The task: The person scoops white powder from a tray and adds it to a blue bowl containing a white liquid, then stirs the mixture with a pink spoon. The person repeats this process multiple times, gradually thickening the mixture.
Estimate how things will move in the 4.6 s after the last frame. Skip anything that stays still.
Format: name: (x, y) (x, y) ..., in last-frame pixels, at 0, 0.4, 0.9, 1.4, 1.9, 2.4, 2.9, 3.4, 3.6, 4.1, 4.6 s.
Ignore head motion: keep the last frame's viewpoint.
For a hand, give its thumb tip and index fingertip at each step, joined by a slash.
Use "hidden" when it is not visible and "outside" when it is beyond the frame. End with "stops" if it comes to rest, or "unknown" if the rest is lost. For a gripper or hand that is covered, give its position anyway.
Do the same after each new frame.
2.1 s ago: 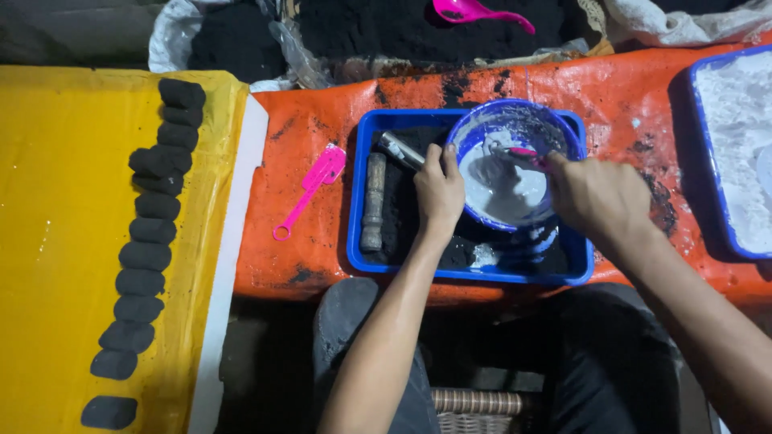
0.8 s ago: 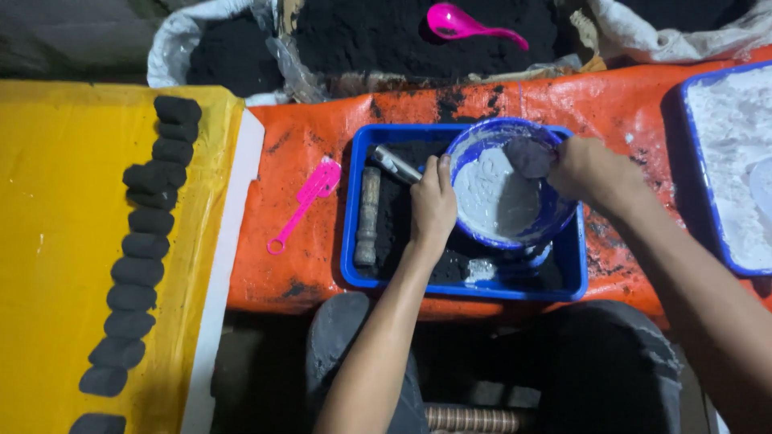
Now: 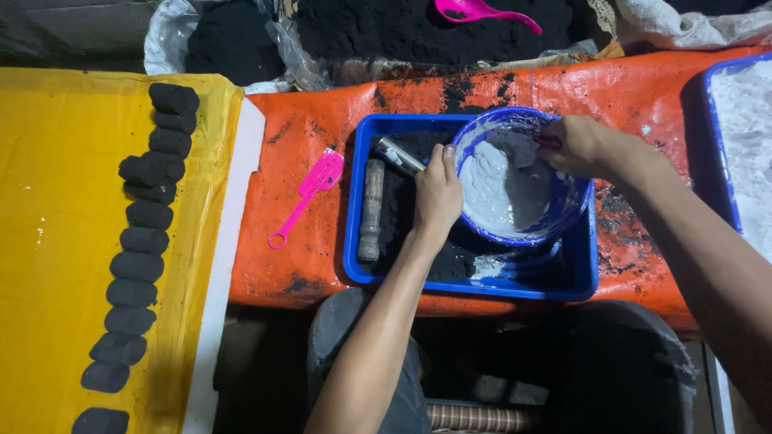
round blue bowl: (521, 176) (522, 175) (519, 177) (525, 178) (530, 185) (528, 189) (533, 193) (529, 192) (532, 191) (513, 170) (513, 170)
paste-coated pink spoon: (539, 142) (529, 146) (520, 156) (506, 162) (498, 178) (503, 195) (502, 201) (505, 207) (518, 217) (590, 208) (609, 179)
left hand: (449, 150)/(457, 164) (447, 149)/(454, 163) (453, 146)/(459, 159) (458, 147)/(465, 161) (460, 148)/(471, 157) (464, 148)/(468, 165) (477, 152)/(479, 164) (472, 145)/(471, 165) (469, 144)/(468, 163) (443, 135)/(449, 150) (446, 136)/(451, 150)
right hand: (543, 151)/(544, 156) (538, 157)/(532, 162) (529, 169)/(525, 168) (522, 163)/(523, 160) (507, 178)/(538, 169) (538, 183)/(515, 166) (537, 174)/(521, 171) (546, 180)/(512, 174) (591, 198)/(528, 191) (613, 202)/(609, 193) (624, 170)/(627, 168)

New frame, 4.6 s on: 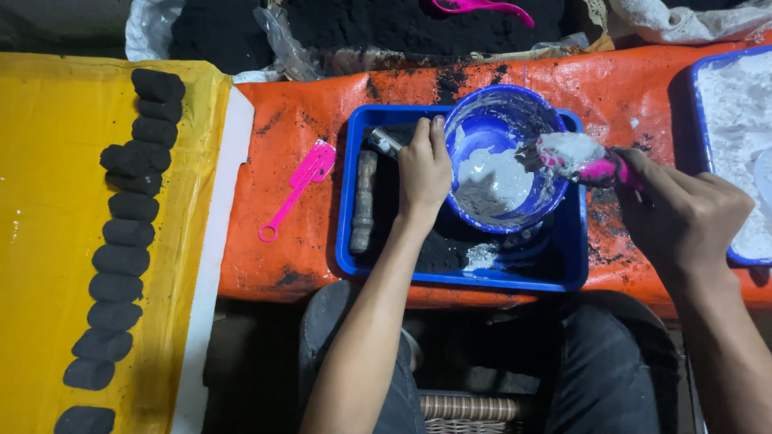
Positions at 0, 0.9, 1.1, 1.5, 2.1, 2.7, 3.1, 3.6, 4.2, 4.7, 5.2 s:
paste-coated pink spoon: (600, 169) (588, 148) (586, 142) (581, 132) (589, 128) (607, 119) (663, 90) (585, 138) (549, 141) (558, 167) (564, 172)
left hand: (439, 124)/(444, 140) (439, 125)/(442, 140) (440, 125)/(443, 141) (438, 125)/(441, 140) (438, 126)/(443, 141) (439, 126)/(442, 141) (434, 126)/(443, 145) (435, 128)/(439, 142) (467, 136)/(456, 153) (465, 138)/(454, 158) (456, 137)/(449, 159)
right hand: (614, 159)/(617, 158) (603, 150)/(612, 129) (609, 147)/(608, 123) (605, 137)/(603, 137) (607, 138)/(625, 142) (629, 126)/(647, 133) (686, 117)/(714, 101) (597, 145)/(623, 140) (581, 135)/(594, 153) (523, 170)/(602, 182) (573, 178)/(574, 188)

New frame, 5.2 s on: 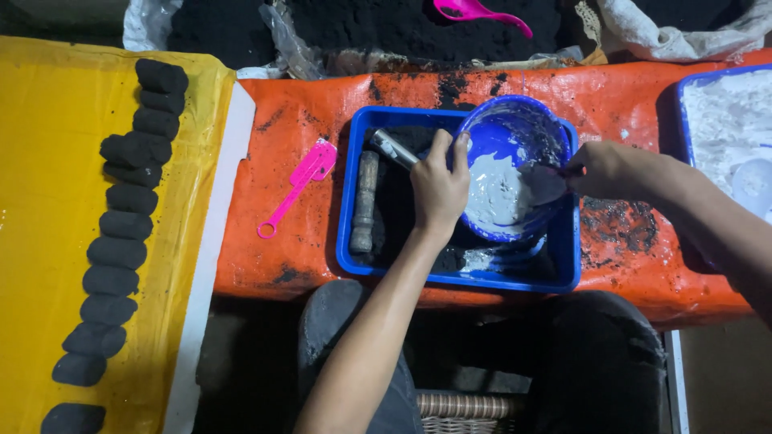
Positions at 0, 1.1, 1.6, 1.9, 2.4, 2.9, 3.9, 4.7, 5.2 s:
paste-coated pink spoon: (562, 177) (540, 188) (533, 192) (529, 194) (525, 197) (521, 197) (512, 193) (513, 200) (557, 179)
left hand: (463, 138)/(455, 160) (460, 139)/(456, 158) (460, 140)/(458, 158) (460, 140)/(458, 160) (459, 140)/(457, 160) (455, 139)/(453, 162) (453, 138)/(451, 161) stops
right hand: (571, 183)/(571, 193) (552, 201)/(545, 204) (544, 209)/(544, 214) (541, 211)/(542, 218) (537, 212)/(539, 222) (534, 217)/(532, 226) (517, 210)/(519, 217) (521, 203)/(525, 202) (565, 188)/(573, 179)

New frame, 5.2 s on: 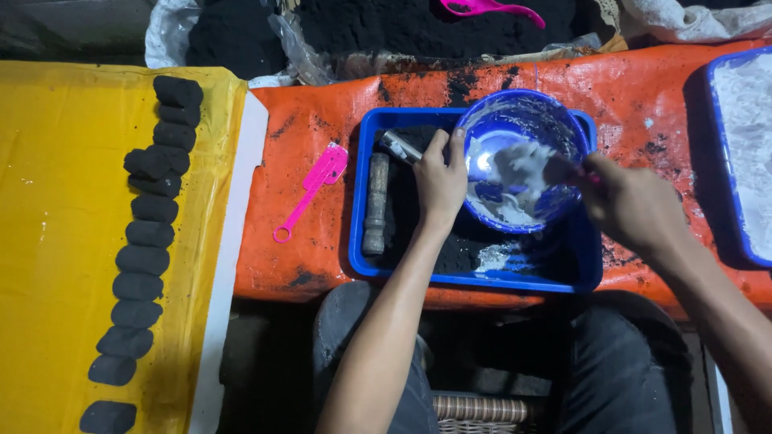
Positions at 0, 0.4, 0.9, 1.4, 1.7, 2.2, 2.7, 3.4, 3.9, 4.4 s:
paste-coated pink spoon: (572, 174) (598, 131) (602, 118) (614, 107) (616, 104) (623, 100) (630, 96) (659, 91) (672, 86) (690, 81)
right hand: (581, 183)/(589, 173) (636, 140)/(647, 146) (633, 119)/(657, 134) (656, 110)/(670, 119) (657, 107)/(673, 117) (663, 100)/(679, 116) (668, 101)/(687, 115) (682, 97)/(697, 95) (692, 87)/(712, 100) (706, 86)/(726, 105)

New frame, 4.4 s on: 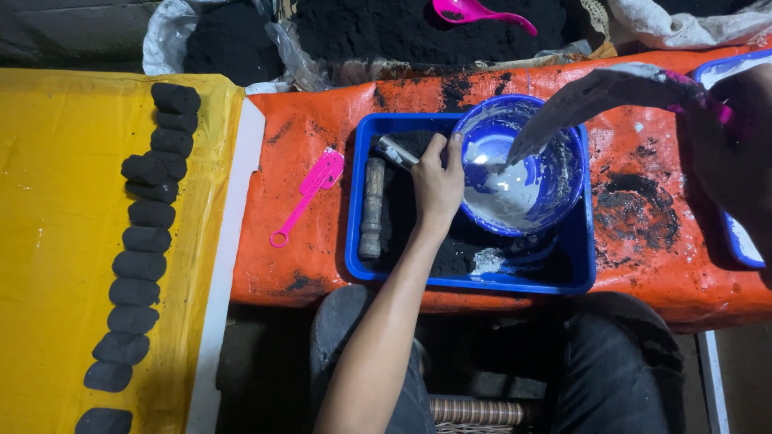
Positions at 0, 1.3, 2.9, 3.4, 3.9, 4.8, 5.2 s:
paste-coated pink spoon: (675, 87) (694, 86) hidden hidden (645, 109) (551, 144) (540, 144)
right hand: (691, 91)/(711, 109) (702, 108)/(716, 112) unknown

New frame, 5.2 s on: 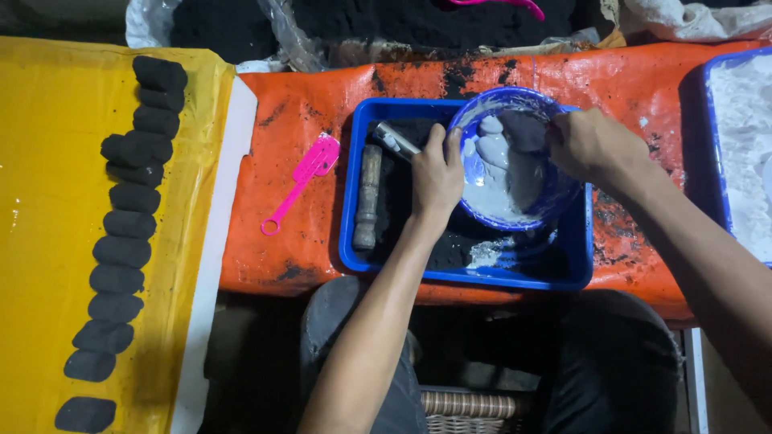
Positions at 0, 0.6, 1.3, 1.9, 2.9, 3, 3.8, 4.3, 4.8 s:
round blue bowl: (513, 159) (518, 159) (524, 160) (528, 169) (525, 169) (524, 169) (525, 169) (518, 167) (516, 161)
paste-coated pink spoon: (543, 134) (523, 137) (543, 123) (572, 168) (565, 186) (563, 186) (546, 195) (520, 195) (609, 143)
left hand: (456, 132)/(454, 143) (456, 128)/(454, 144) (483, 137)/(464, 155) (476, 141)/(465, 165) (467, 140)/(463, 163) (466, 139)/(462, 162) (463, 137)/(460, 157) (453, 133)/(452, 154) (452, 130)/(455, 150)
right hand: (556, 130)/(562, 145) (534, 133)/(560, 136) (596, 117)/(590, 106) (579, 160)/(601, 176) (564, 195)/(572, 200) (562, 196)/(567, 203) (549, 199)/(561, 205) (546, 208)/(550, 196) (637, 129)/(646, 153)

